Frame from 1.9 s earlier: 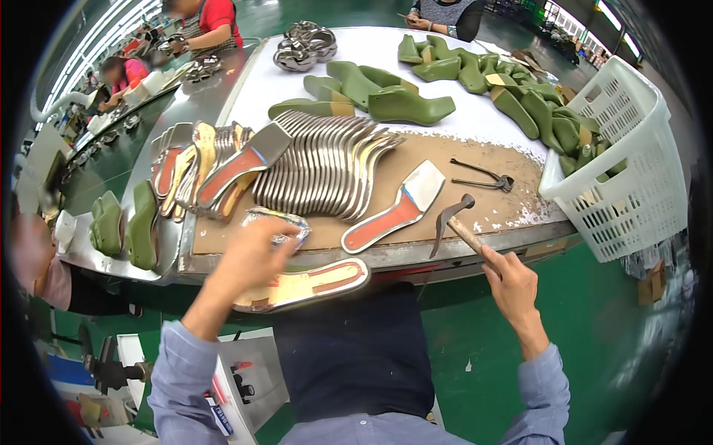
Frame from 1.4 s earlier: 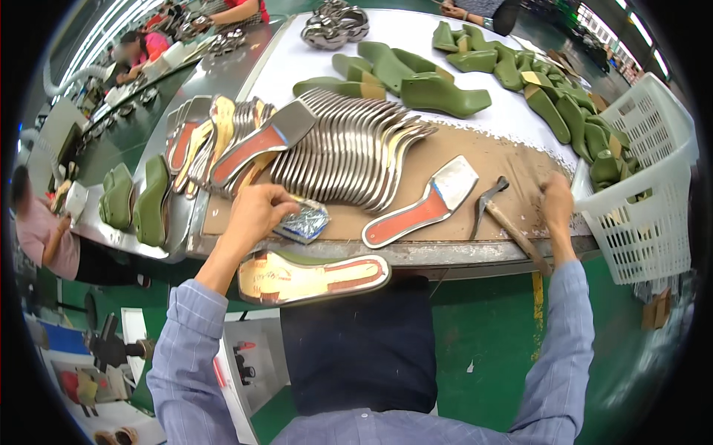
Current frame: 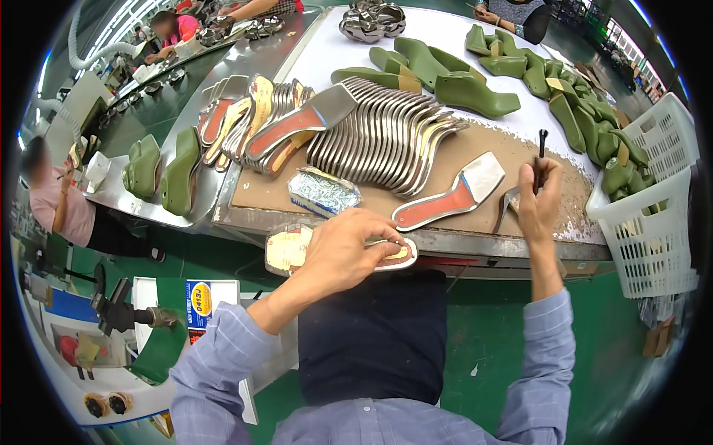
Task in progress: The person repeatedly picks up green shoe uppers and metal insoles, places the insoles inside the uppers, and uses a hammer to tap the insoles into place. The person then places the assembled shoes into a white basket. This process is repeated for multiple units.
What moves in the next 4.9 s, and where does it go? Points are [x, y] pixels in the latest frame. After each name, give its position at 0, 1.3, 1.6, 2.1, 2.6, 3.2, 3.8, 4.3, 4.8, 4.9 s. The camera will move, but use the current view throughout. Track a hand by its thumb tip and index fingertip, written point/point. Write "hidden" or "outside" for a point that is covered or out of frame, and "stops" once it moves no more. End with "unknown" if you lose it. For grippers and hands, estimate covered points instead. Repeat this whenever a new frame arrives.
wooden-handled hammer: [515, 207] [498, 236] [493, 242] [455, 239] [468, 230] [460, 244] [524, 219] [533, 213] [535, 205] [527, 199]
silver-edged insole: [341, 251] [343, 251] [345, 253] [344, 254] [344, 251] [344, 253] [262, 216] [220, 194] hidden hidden
green shoe last: hidden hidden hidden hidden hidden hidden [200, 212] [186, 178] [144, 172] [143, 171]
green shoe last: [180, 171] [180, 171] [180, 171] [180, 171] [180, 171] [180, 171] [180, 171] [169, 166] [132, 168] [130, 168]
left hand: [394, 245]/[392, 237] [390, 265]/[386, 231] [369, 279]/[369, 240] [375, 276]/[373, 242] [373, 276]/[370, 241] [373, 277]/[372, 238] [212, 245]/[193, 238] [185, 197]/[164, 197] [141, 184]/[134, 188] [141, 188]/[134, 192]
right hand: [522, 170]/[533, 162] [508, 310]/[514, 271] [499, 307]/[511, 268] [482, 300]/[482, 256] [486, 290]/[491, 250] [481, 293]/[483, 261] [529, 258]/[535, 233] [534, 245]/[539, 221] [539, 228]/[543, 213] [533, 222]/[538, 207]

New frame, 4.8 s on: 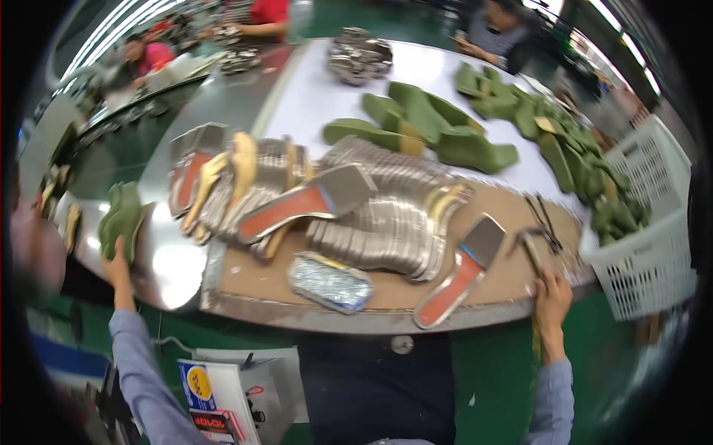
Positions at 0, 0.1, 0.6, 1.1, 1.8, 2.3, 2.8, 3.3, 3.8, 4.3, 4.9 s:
silver-edged insole: [194, 172] [194, 172] [202, 171] [121, 164] [197, 266] [223, 302] [216, 325] [301, 307] [445, 260] [427, 302] [363, 347]
green shoe last: [555, 162] [555, 162] [555, 162] [555, 162] [555, 162] [555, 162] [555, 162] [561, 161] [561, 175] [371, 332] [354, 346]
green shoe last: [475, 151] [475, 151] [475, 151] [481, 156] [492, 167] [511, 186] [521, 189] stops
green shoe last: [419, 110] [419, 110] [419, 110] [419, 110] [429, 128] [431, 129] [450, 122] stops
green shoe last with tan heel: [455, 115] [455, 115] [455, 115] [455, 115] [455, 115] [472, 127] [498, 139] stops
green shoe last with tan heel: [385, 113] [385, 113] [385, 113] [385, 113] [385, 113] [385, 113] [409, 128] [420, 137] stops
left hand: [119, 237]/[112, 239] [120, 242]/[112, 243] [181, 187]/[173, 186] [134, 187]/[129, 178] [191, 312]/[200, 299] [217, 325]/[221, 303] [215, 339]/[227, 329] [228, 330]/[237, 318] [358, 300]/[335, 268] [316, 323]/[378, 282] [284, 333]/[277, 302]
right hand: [541, 284]/[546, 269] [535, 279]/[541, 265] [540, 283]/[549, 268] [484, 149]/[493, 135] [445, 116]/[462, 132] [487, 133]/[486, 126] [440, 152]/[442, 151] [564, 173]/[573, 173] [576, 182]/[569, 187] outside/[477, 390] [404, 359]/[417, 337]

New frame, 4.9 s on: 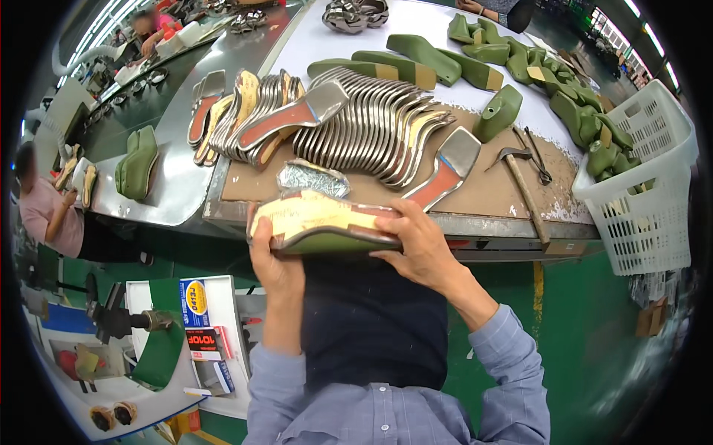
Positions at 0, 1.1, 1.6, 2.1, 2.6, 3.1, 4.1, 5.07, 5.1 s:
wooden-handled hammer: [521, 189] [521, 189] [520, 181] [503, 197] [479, 227] [489, 222] [488, 208] [533, 205] [533, 205]
silver-edged insole: [325, 219] [333, 227] [333, 227] [333, 228] [337, 227] [334, 233] [325, 235] hidden hidden
green shoe last: [329, 241] [333, 247] hidden hidden hidden hidden hidden [159, 173] [159, 173]
silver-edged insole: [443, 177] [443, 177] [443, 177] [443, 177] [443, 177] [443, 177] [443, 177] [485, 175] [484, 173]
left hand: [262, 222]/[259, 200] [340, 172]/[346, 165] [381, 223]/[383, 218] [380, 231]/[379, 226] [374, 245]/[371, 203] [366, 253]/[357, 216] [372, 256]/[366, 217] [226, 158]/[208, 137] [258, 152]/[247, 122]
right hand: [378, 260]/[385, 226] [377, 258]/[382, 228] [532, 214]/[534, 192] [513, 250]/[519, 218] [486, 289]/[495, 252] [503, 283]/[518, 247] [504, 255]/[510, 228] [479, 188]/[473, 190] [485, 192]/[478, 192]

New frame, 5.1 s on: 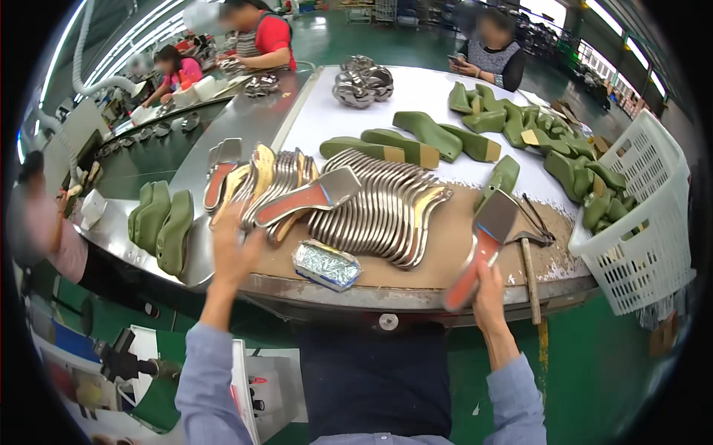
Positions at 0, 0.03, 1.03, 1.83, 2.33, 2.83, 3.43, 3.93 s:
wooden-handled hammer: [529, 270] [529, 270] [529, 270] [529, 270] [529, 270] [528, 253] [503, 294] [498, 296]
silver-edged insole: [482, 249] [482, 249] [470, 194] [332, 312] [360, 310] [352, 310] stops
green shoe last: [500, 180] [500, 180] [456, 252] [341, 297] hidden hidden hidden hidden
left hand: [240, 231]/[223, 210] [271, 229]/[261, 200] [424, 279]/[423, 245] [336, 264]/[329, 258] [370, 282]/[367, 283] [385, 299]/[381, 295] [392, 309]/[391, 304] [391, 313]/[389, 307]
right hand: [478, 260]/[472, 262] [483, 264]/[477, 264] [451, 299]/[479, 243] [386, 328]/[375, 293] [381, 333]/[379, 295] [532, 274]/[534, 252] [507, 315]/[508, 292] [499, 328]/[505, 300]

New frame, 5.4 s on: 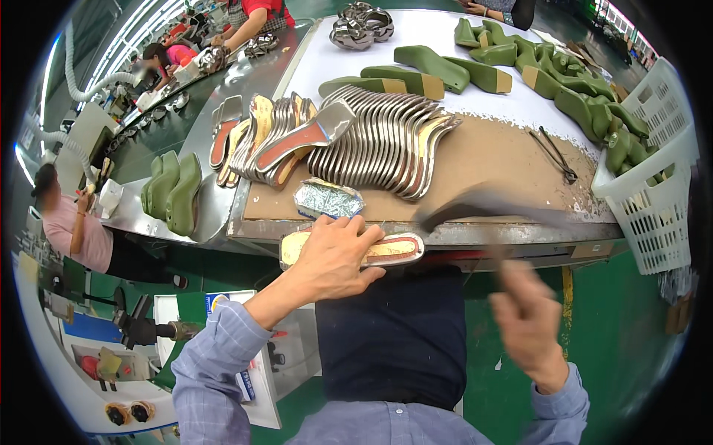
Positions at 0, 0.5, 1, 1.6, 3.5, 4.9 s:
wooden-handled hammer: [499, 247] [461, 247] [492, 224] [516, 199] [525, 197] [525, 197]
silver-edged insole: [223, 131] [223, 131] [223, 131] [223, 131] hidden [488, 48]
green shoe last with tan heel: [483, 76] [483, 76] [483, 76] [483, 76] [462, 68] [464, 117]
left hand: [378, 271]/[374, 237] [376, 271]/[372, 237] [377, 273]/[370, 238] [195, 241]/[184, 241] [223, 73]/[219, 72] [474, 60]/[465, 54]
right hand: [497, 297]/[516, 258] [467, 292]/[474, 260] [495, 271]/[501, 241] [528, 229]/[527, 201] [467, 80]/[473, 76] [516, 81]/[526, 77]

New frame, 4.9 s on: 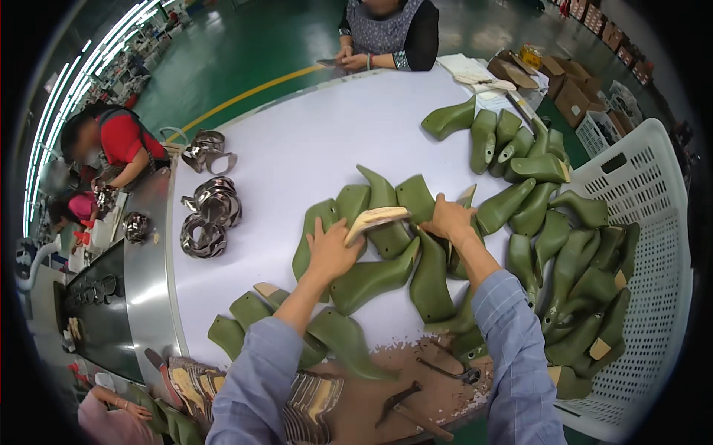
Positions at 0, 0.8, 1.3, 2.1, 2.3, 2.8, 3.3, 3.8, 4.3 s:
wooden-handled hammer: [414, 414] [414, 414] [414, 414] [414, 414] [414, 414] [414, 414] [414, 414] [414, 414] [414, 435]
silver-edged insole: [375, 220] [330, 391] outside outside outside outside outside outside outside
green shoe last with tan heel: [312, 243] [314, 276] stops
green shoe last with tan heel: [350, 205] [348, 247] stops
green shoe last: [383, 206] [379, 245] stops
green shoe last: [421, 202] [470, 261] stops
left hand: [358, 244]/[345, 226] [304, 426]/[334, 412] outside outside outside [281, 437]/[271, 427] outside/[264, 439] outside outside
right hand: [425, 227]/[441, 205] outside outside outside outside outside outside outside outside/[419, 441]

